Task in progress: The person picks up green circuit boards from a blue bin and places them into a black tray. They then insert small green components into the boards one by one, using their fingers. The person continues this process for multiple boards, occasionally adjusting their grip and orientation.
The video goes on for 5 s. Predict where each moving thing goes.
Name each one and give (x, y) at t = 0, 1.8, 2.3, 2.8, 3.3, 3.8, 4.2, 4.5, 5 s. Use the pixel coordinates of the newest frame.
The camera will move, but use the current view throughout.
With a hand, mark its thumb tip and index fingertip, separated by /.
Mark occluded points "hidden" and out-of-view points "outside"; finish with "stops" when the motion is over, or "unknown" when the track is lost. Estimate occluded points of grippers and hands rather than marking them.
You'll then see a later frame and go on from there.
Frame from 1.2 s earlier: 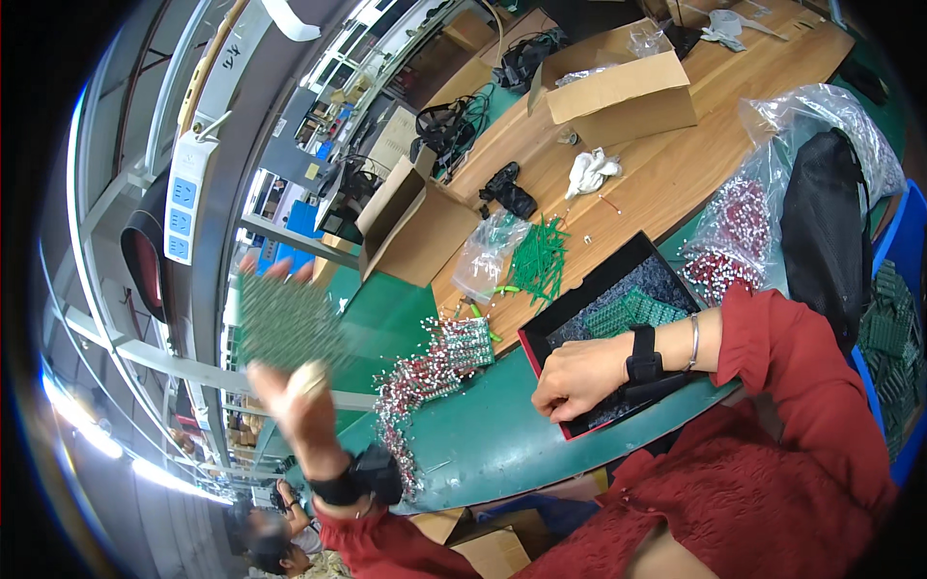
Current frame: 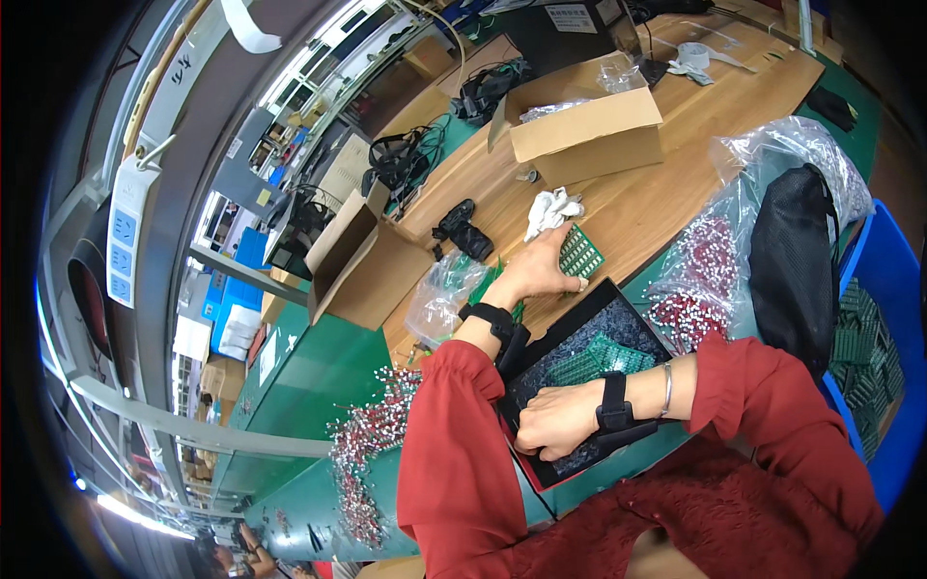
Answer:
green circuit board: (584, 368) (598, 425) (587, 431) (525, 426) (524, 389) (511, 397) (545, 405) (549, 413) (541, 415)
left hand: (576, 286)/(563, 222) (573, 444)/(570, 427) (568, 452)/(569, 435) (501, 434)/(487, 429) (490, 393)/(483, 388) (534, 434)/(477, 352) (578, 445)/(502, 363) (585, 448)/(505, 370) (575, 453)/(495, 374)
right hand: (551, 452)/(541, 447) (551, 403)/(551, 396) (570, 409)/(553, 404) (623, 387)/(595, 387) (561, 430)/(490, 348) (542, 428)/(484, 340) (524, 377)/(501, 360) (527, 381)/(506, 373) (528, 383)/(501, 371)

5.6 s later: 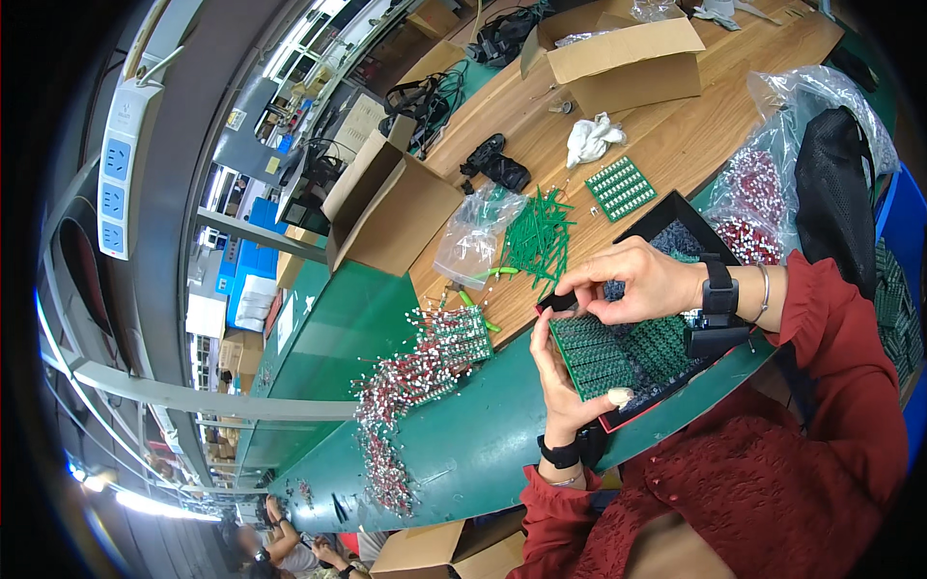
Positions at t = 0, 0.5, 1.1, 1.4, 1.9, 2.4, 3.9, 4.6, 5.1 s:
right hand: (594, 307)/(562, 291) (591, 316)/(558, 300) (588, 314)/(551, 292) (590, 315)/(558, 301) (593, 307)/(555, 287) (598, 302)/(561, 286) (599, 308)/(579, 300) (597, 313)/(581, 306) (589, 319)/(567, 308)

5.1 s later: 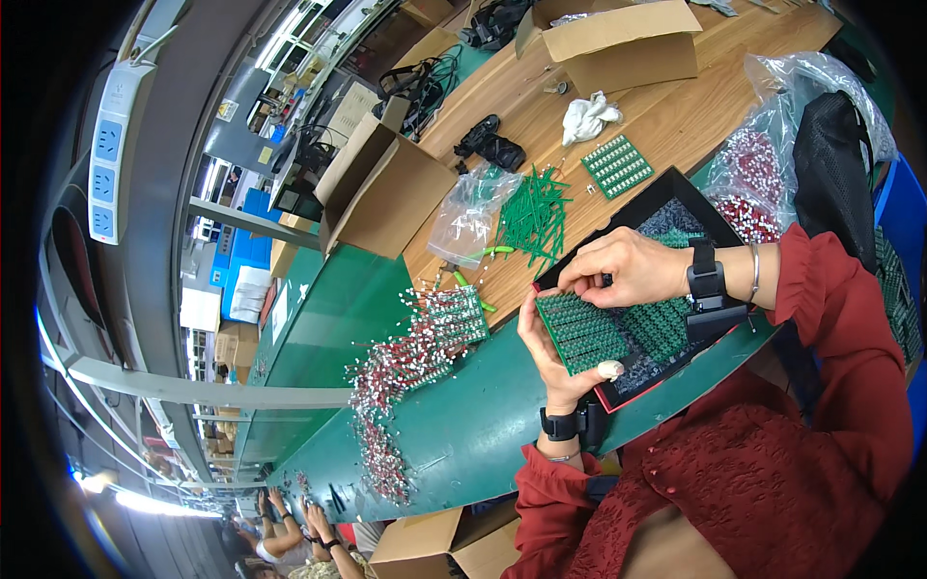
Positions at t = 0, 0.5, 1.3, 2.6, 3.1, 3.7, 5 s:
right hand: (587, 297)/(565, 285) (580, 295)/(555, 281) (568, 302)/(537, 290) (559, 299)/(540, 288) (567, 307)/(543, 298) (577, 304)/(551, 293) (585, 301)/(554, 295)

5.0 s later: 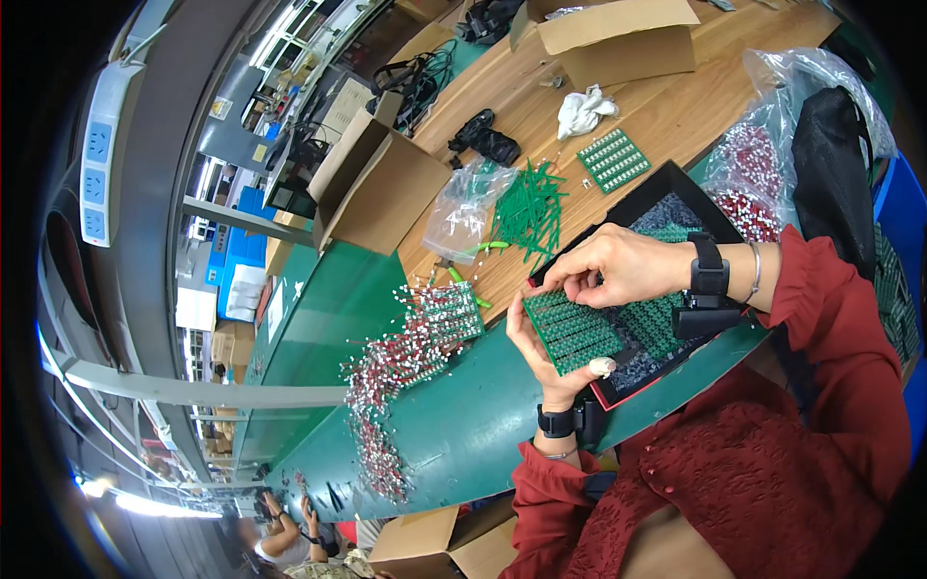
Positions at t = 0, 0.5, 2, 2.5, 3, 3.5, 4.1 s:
right hand: (581, 297)/(550, 291) (590, 291)/(560, 283) (581, 292)/(562, 282) (572, 291)/(548, 280) (566, 306)/(533, 294) (557, 309)/(526, 297) (571, 304)/(539, 293)

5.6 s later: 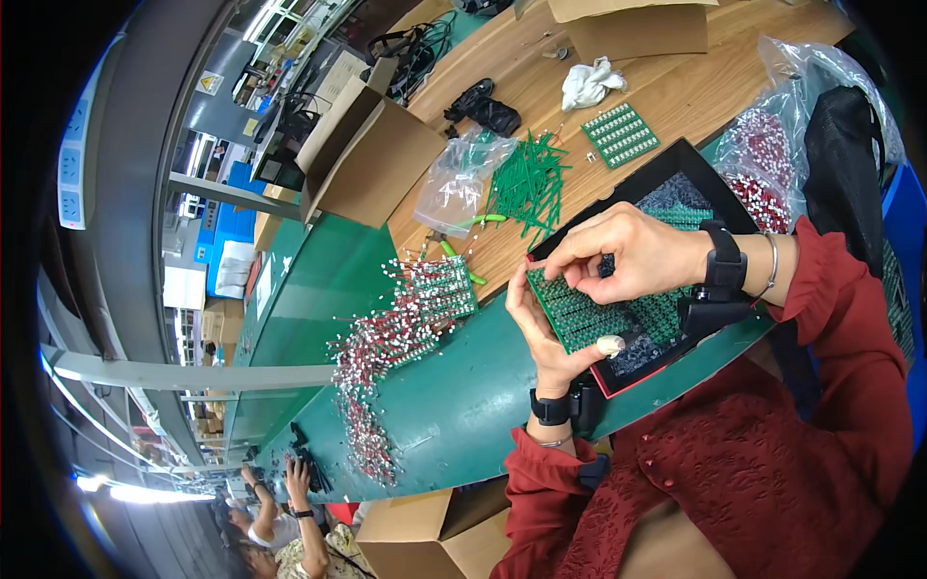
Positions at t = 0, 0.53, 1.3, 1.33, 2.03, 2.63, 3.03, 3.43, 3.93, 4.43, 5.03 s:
left hand: (619, 346)/(517, 267) (620, 347)/(515, 267) (616, 351)/(508, 271) (616, 351)/(508, 271) (610, 347)/(494, 273) (612, 345)/(495, 268) (610, 346)/(503, 267) (615, 344)/(504, 268) (618, 343)/(509, 265) (618, 339)/(509, 265) (624, 326)/(531, 260)

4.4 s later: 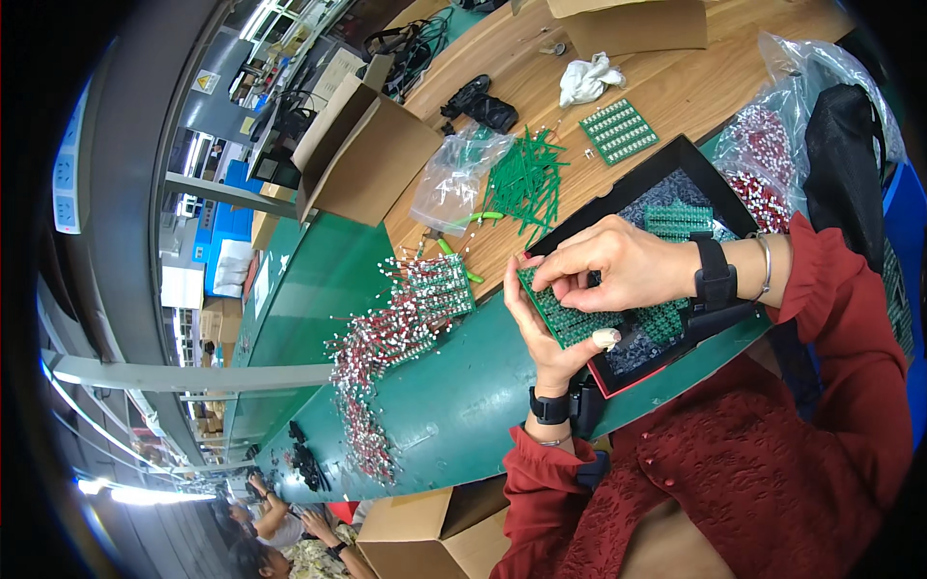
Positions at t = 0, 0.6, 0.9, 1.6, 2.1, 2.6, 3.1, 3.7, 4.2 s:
green circuit board: (569, 304) (582, 303) (577, 297) (597, 283) (576, 297) (570, 302) stops
left hand: (617, 338)/(506, 263) (623, 325)/(528, 258) (619, 328)/(527, 255) (646, 324)/(552, 236) (627, 333)/(531, 253) (622, 334)/(508, 258) (614, 336)/(509, 261) stops
right hand: (570, 298)/(553, 291) (564, 299)/(543, 289) (576, 288)/(560, 279) (595, 287)/(574, 285) (591, 295)/(571, 292) (582, 306)/(567, 299) (584, 298)/(556, 291) (591, 300)/(567, 294) (584, 304)/(557, 296)

